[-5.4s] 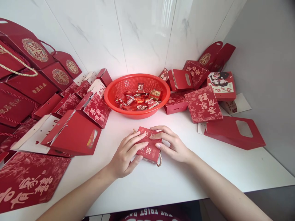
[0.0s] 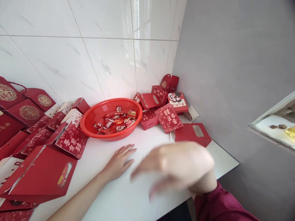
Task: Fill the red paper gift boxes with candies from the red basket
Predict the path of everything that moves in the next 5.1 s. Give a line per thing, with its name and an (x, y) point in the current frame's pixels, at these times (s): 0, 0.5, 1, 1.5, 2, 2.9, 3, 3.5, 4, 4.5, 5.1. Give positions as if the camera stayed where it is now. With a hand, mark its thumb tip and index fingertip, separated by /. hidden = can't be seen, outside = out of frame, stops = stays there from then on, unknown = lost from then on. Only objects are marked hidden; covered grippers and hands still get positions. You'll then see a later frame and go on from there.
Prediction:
red floral gift box: (169, 118) (169, 118) (169, 118) (169, 118) (169, 118) (125, 154) (125, 154) (124, 164) (124, 160) (127, 155) (116, 158)
flat white box with red print: (192, 114) (190, 114) (202, 101) (186, 119) (185, 120) (182, 121) stops
left hand: (133, 160)/(138, 149) (132, 161)/(137, 151) (133, 161)/(137, 151) (132, 161)/(137, 150) (132, 162)/(137, 151) (114, 165)/(111, 146) (110, 160)/(112, 146) (112, 162)/(114, 160) (118, 162)/(119, 165) (117, 152)/(125, 150) (111, 155)/(111, 157)

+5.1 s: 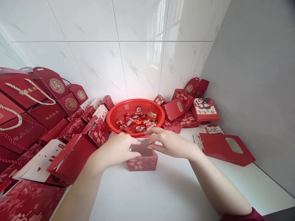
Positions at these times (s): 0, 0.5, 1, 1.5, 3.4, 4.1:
red floral gift box: (142, 156) (143, 152) (147, 147) (220, 121) (200, 121) (200, 121)
small red gift box with window: (175, 109) (175, 109) (175, 109) (175, 109) (155, 125) (139, 162)
left hand: (139, 152)/(138, 155) (141, 149)/(146, 137) (140, 137)/(147, 134) (136, 141)/(139, 133) (162, 173)/(149, 120) (144, 162)/(149, 148)
right hand: (150, 146)/(149, 149) (158, 144)/(148, 141) (161, 139)/(154, 138) (241, 115)/(235, 116) (167, 145)/(167, 125) (151, 140)/(147, 138)

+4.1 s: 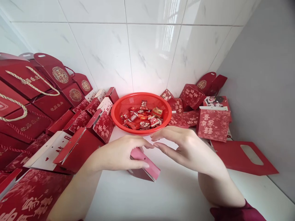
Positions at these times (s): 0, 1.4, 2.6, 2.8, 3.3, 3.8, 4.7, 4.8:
small red gift box with window: (144, 165) (146, 149) (146, 149) (145, 149) (148, 156) (152, 156) (154, 151) (154, 151)
red snack packet: hidden hidden hidden hidden hidden (133, 125) (159, 100) (158, 109)
left hand: (149, 165)/(155, 150) (146, 141)/(151, 133) (151, 146)/(146, 150) (144, 139)/(145, 144) (140, 142)/(143, 149) (141, 151)/(146, 153) (137, 113)/(138, 108) (132, 105)/(137, 110)
right hand: (159, 145)/(155, 142) (161, 139)/(161, 143) (160, 143)/(163, 151) (154, 143)/(159, 144) (152, 145)/(151, 147) (163, 114)/(164, 117) (160, 103)/(157, 97) (165, 111)/(158, 105)

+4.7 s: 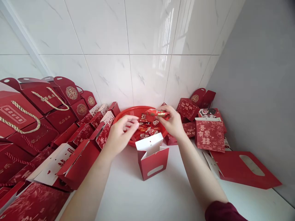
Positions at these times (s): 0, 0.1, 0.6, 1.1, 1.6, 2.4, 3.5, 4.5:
red snack packet: (158, 113) (157, 121) (147, 127) (149, 124) (148, 125) (152, 125) (145, 123) (153, 147)
left hand: (139, 124)/(139, 120) (135, 118)/(139, 122) (143, 128)/(144, 126) (150, 131)/(151, 127) (148, 131)/(148, 131) (146, 134)/(137, 141) (146, 135)/(150, 130) (155, 158)/(159, 148)
right hand: (159, 116)/(156, 110) (163, 122)/(157, 117) (158, 120)/(151, 129) (153, 127)/(151, 127) (151, 128)/(149, 128) (154, 130)/(150, 125) (152, 131)/(149, 124) (160, 149)/(153, 141)

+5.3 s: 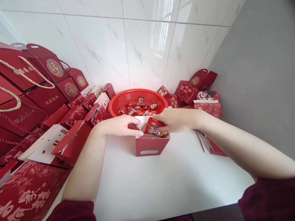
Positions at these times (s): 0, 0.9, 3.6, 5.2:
small red gift box with window: (152, 141) (154, 143) (145, 147) (143, 141)
left hand: (142, 136)/(139, 135) (142, 145)/(142, 137) (138, 147)/(132, 149) (136, 143)/(136, 138)
right hand: (160, 130)/(165, 129) (157, 147)/(154, 146) (133, 118)/(129, 116) (134, 115)/(135, 113)

